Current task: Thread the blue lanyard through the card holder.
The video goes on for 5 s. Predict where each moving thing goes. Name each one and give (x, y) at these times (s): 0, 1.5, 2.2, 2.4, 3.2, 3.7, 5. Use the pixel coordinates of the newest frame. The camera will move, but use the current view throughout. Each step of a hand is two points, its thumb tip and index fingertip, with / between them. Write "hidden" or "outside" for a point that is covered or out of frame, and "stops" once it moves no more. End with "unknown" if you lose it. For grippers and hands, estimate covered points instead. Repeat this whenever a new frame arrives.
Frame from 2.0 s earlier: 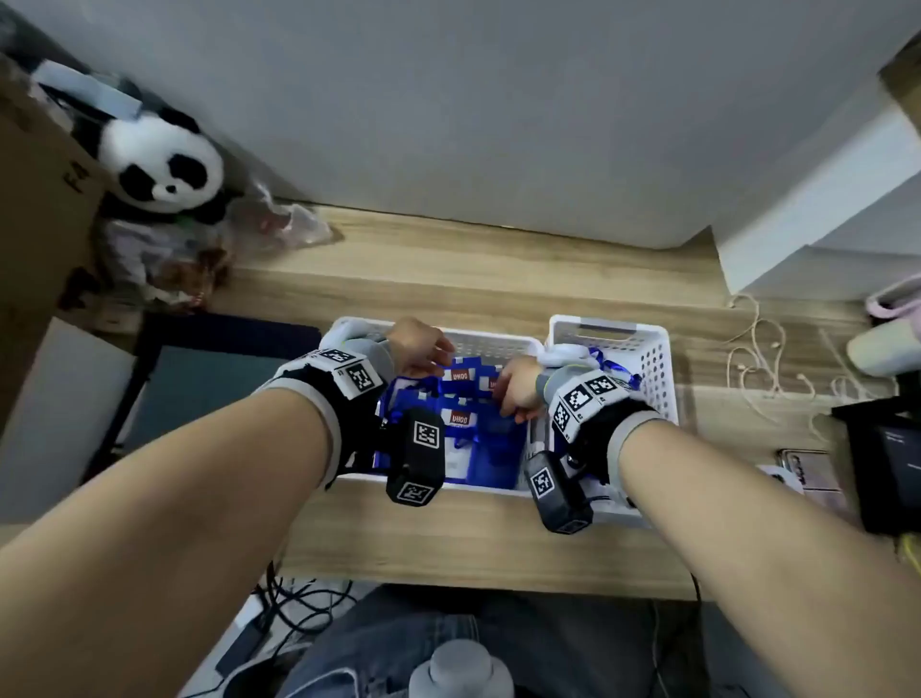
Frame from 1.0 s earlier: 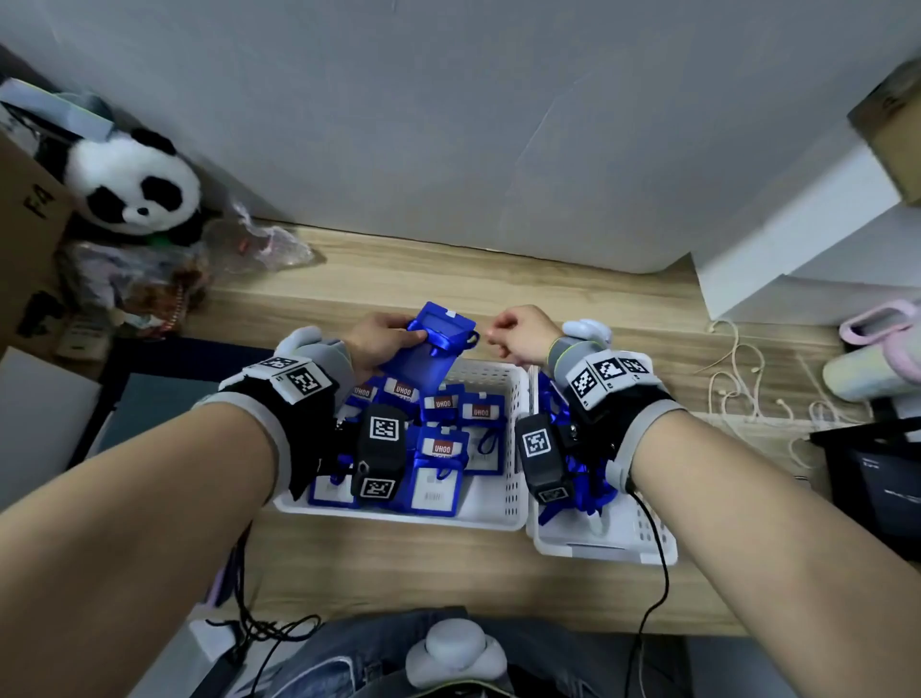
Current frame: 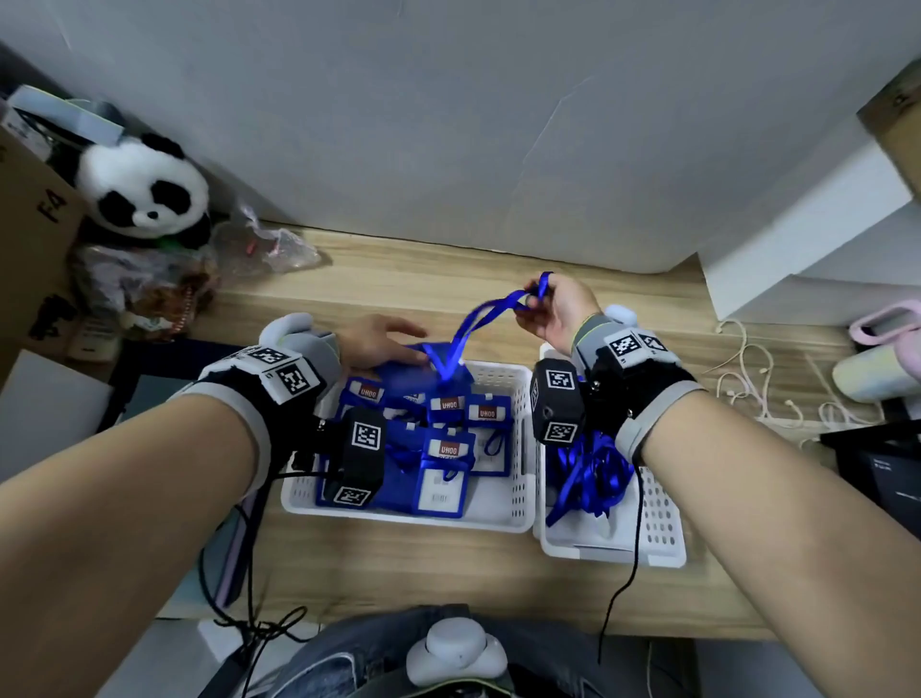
blue card holder: (426, 373) (418, 364) (422, 384) (424, 387) (418, 391) (412, 400) (405, 366)
blue lanyard: (482, 314) (488, 375) (494, 391) (496, 392) (492, 388) (496, 396) (499, 348)
left hand: (425, 359)/(429, 339) (412, 349)/(419, 337) (451, 352)/(449, 356) (452, 353)/(452, 357) (447, 362)/(444, 366) (446, 371)/(440, 378) (403, 329)/(412, 313)
right hand: (538, 290)/(525, 288) (458, 317)/(457, 341) (468, 339)/(469, 348) (470, 340)/(475, 350) (460, 344)/(467, 353) (456, 365)/(466, 370) (490, 263)/(482, 276)

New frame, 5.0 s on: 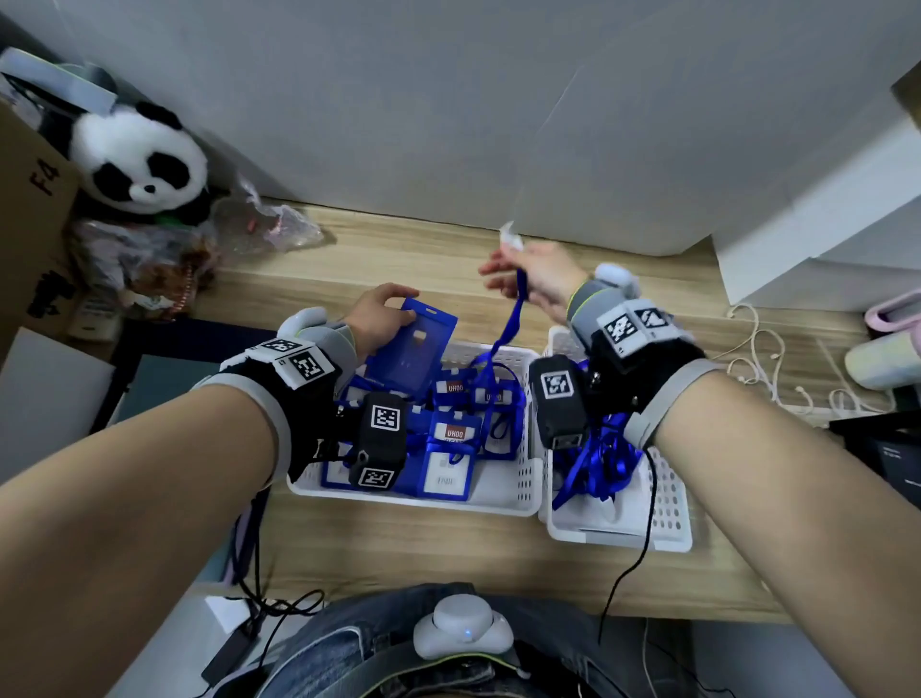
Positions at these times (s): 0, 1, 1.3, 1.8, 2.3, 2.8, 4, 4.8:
blue card holder: (412, 348) (471, 292) (475, 291) (507, 326) (516, 342) (522, 365) (497, 347) (479, 347)
blue lanyard: (508, 331) (522, 292) (570, 218) (574, 292) (589, 292) stops
blue lanyard: hidden hidden hidden hidden hidden (596, 417) (573, 297) (542, 369)
left hand: (410, 310)/(418, 294) (487, 261)/(495, 249) (472, 260)/(474, 239) (503, 294)/(508, 299) (534, 327)/(520, 319) (538, 351)/(530, 346) (533, 321)/(548, 350) (508, 308)/(509, 340)
right hand: (501, 243)/(492, 257) (497, 224)/(508, 279) (596, 172)/(589, 207) (588, 263)/(585, 281) (580, 341)/(582, 359) (601, 424)/(613, 434) (597, 228)/(580, 248) (507, 293)/(495, 336)

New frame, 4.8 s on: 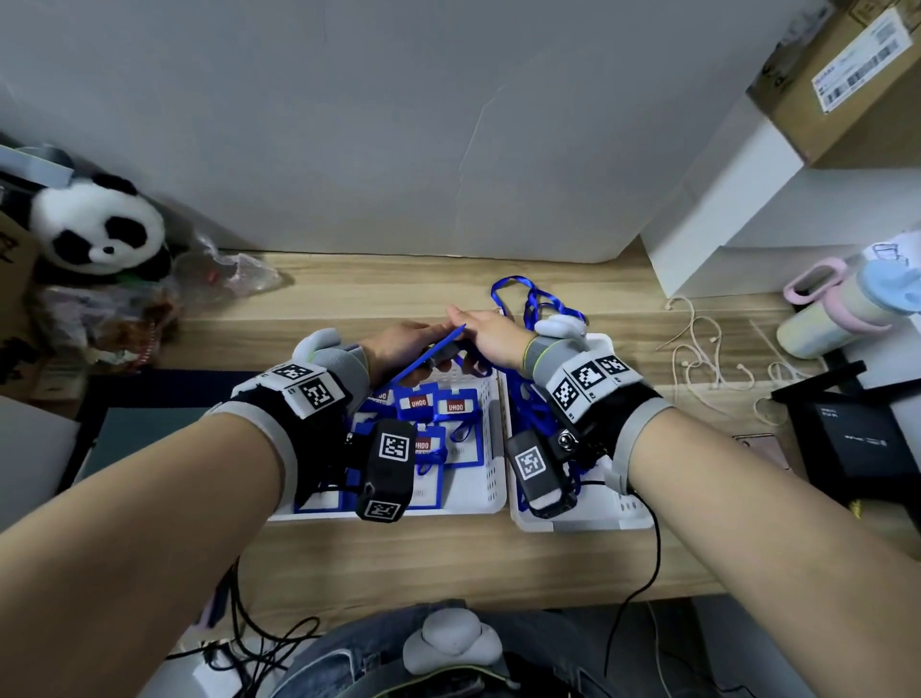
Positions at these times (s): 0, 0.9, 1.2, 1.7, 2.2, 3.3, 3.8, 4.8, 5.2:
blue card holder: (427, 355) (409, 375) (404, 374) (402, 375) (399, 376) (417, 378) (404, 331) (318, 225) (335, 284)
blue lanyard: (486, 367) (479, 367) (475, 365) (475, 366) (472, 368) (469, 369) (452, 339) (393, 214) (387, 294)
left hand: (449, 315)/(455, 346) (429, 324)/(423, 334) (426, 323)/(420, 334) (425, 325)/(418, 335) (420, 325)/(414, 335) (415, 351)/(407, 355) (394, 318)/(400, 319) (308, 254)/(304, 247) (324, 300)/(321, 292)
right hand: (446, 302)/(440, 342) (446, 333)/(456, 334) (444, 331)/(452, 330) (440, 332)/(451, 330) (435, 335)/(448, 333) (441, 330)/(434, 331) (446, 339)/(442, 361) (376, 169)/(362, 159) (400, 282)/(393, 279)

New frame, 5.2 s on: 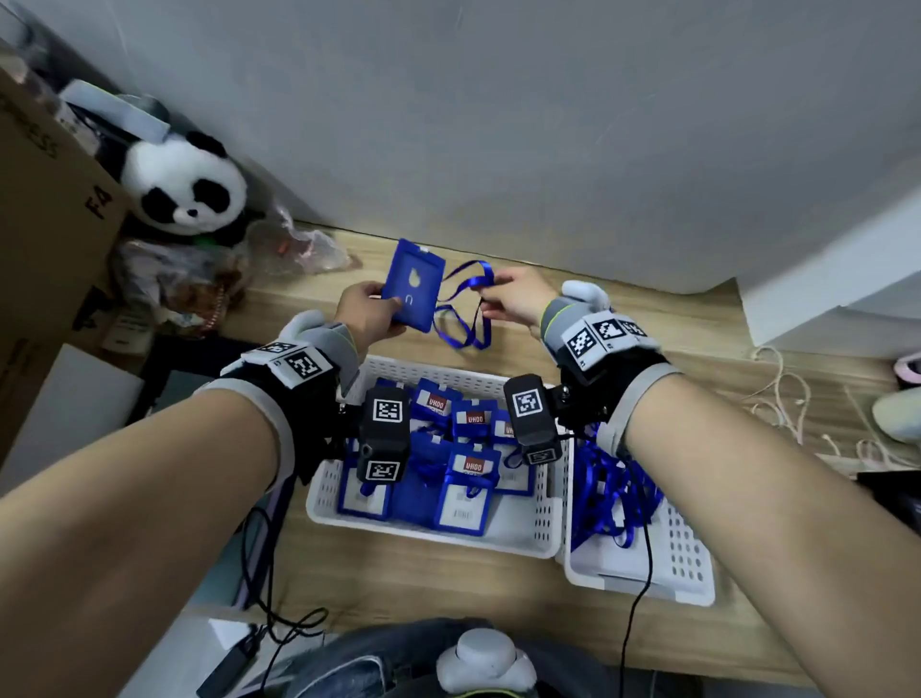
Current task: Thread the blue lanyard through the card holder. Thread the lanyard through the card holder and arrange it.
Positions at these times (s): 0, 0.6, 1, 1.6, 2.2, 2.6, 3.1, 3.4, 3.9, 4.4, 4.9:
blue card holder: (413, 285) (432, 309) stops
blue lanyard: (466, 305) (463, 326) (473, 330) stops
blue card holder with white card: (468, 492) (468, 492) (468, 492) (468, 492) (471, 420) (472, 407) (473, 408) (455, 373) (464, 393) (459, 369) (459, 425)
blue lanyard: (471, 482) (471, 482) (471, 482) (471, 482) (482, 410) (482, 397) (521, 369) (531, 393) (512, 399) (511, 449) (529, 437)
left hand: (400, 302)/(397, 291) (418, 335)/(414, 323) (400, 321)/(393, 308) (447, 383)/(457, 393) (477, 396)/(475, 397) (475, 381)/(470, 381) (484, 390)/(482, 381) (441, 366)/(435, 352) (463, 374)/(461, 381) (449, 352)/(450, 351) (472, 391)/(460, 389)
right hand: (481, 295)/(474, 289) (462, 314)/(457, 321) (475, 312)/(467, 322) (479, 454)/(472, 443) (496, 397)/(500, 381) (504, 397)/(502, 392) (550, 355)/(542, 353) (542, 368)/(535, 377) (508, 342)/(503, 375) (504, 339)/(493, 358) (499, 365)/(504, 375)

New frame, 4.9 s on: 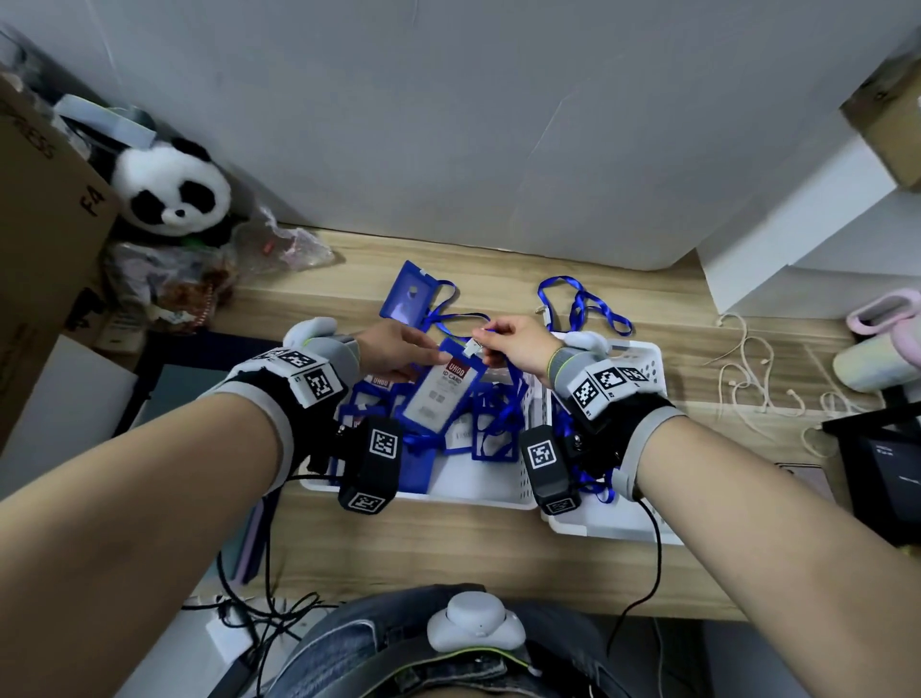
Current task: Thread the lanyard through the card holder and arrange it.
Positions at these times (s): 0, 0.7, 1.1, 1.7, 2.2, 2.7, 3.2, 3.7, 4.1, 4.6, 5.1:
blue card holder with white card: (440, 390) (413, 382) (419, 383) (416, 382) (422, 383) (437, 400) (441, 357) (467, 331) (500, 332) (515, 348) (521, 378)
blue lanyard: (507, 397) (499, 396) (500, 394) (499, 395) (504, 394) (486, 350) (490, 359) (545, 290) (591, 290) (587, 308) (587, 308)
left hand: (450, 356)/(440, 358) (452, 357)/(442, 360) (458, 356)/(451, 356) (456, 354)/(449, 354) (462, 362)/(453, 335) (477, 388)/(480, 382) (465, 326)/(473, 332) (486, 296)/(468, 289) (517, 313)/(508, 306) (533, 327)/(523, 321) (546, 362)/(528, 350)
right hand: (474, 332)/(478, 340) (460, 338)/(469, 344) (470, 338)/(470, 345) (470, 334)/(472, 343) (491, 315)/(483, 323) (503, 258)/(501, 272) (480, 361)/(459, 340) (560, 270)/(560, 277) (594, 274)/(589, 272) (594, 307)/(589, 306) (573, 428)/(572, 431)

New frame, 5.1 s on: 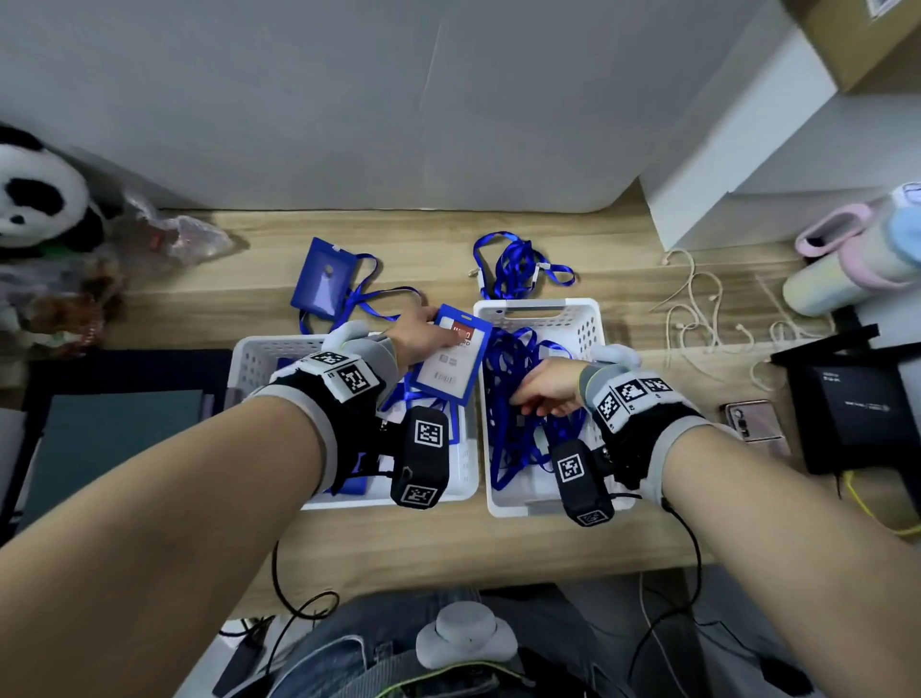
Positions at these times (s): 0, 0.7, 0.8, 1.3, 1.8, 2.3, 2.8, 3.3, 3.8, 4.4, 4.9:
blue card holder with white card: (452, 355) (446, 364) (444, 363) (432, 352) (425, 339) (459, 345) (470, 348) (434, 370) (391, 361) (369, 375) (363, 380)
blue lanyard: (521, 407) (513, 370) (526, 364) (519, 303) (501, 246) (515, 246) (506, 303) (488, 344) (491, 351) (486, 365) (484, 372)
left hand: (470, 338)/(454, 325) (461, 348)/(454, 333) (459, 347)/(453, 332) (445, 307)/(451, 321) (455, 293)/(467, 331) (501, 311)/(512, 334) (484, 308)/(494, 318) (457, 327)/(452, 343) (414, 319)/(415, 333) (384, 322)/(394, 317) (379, 327)/(387, 324)
right hand: (510, 402)/(512, 404) (507, 359)/(505, 373) (522, 323)/(520, 349) (535, 180)/(548, 235) (544, 102)/(551, 171) (573, 120)/(589, 182) (568, 276)/(559, 284) (451, 330)/(450, 321) (435, 330)/(451, 339) (412, 345)/(438, 345) (411, 354)/(433, 352)

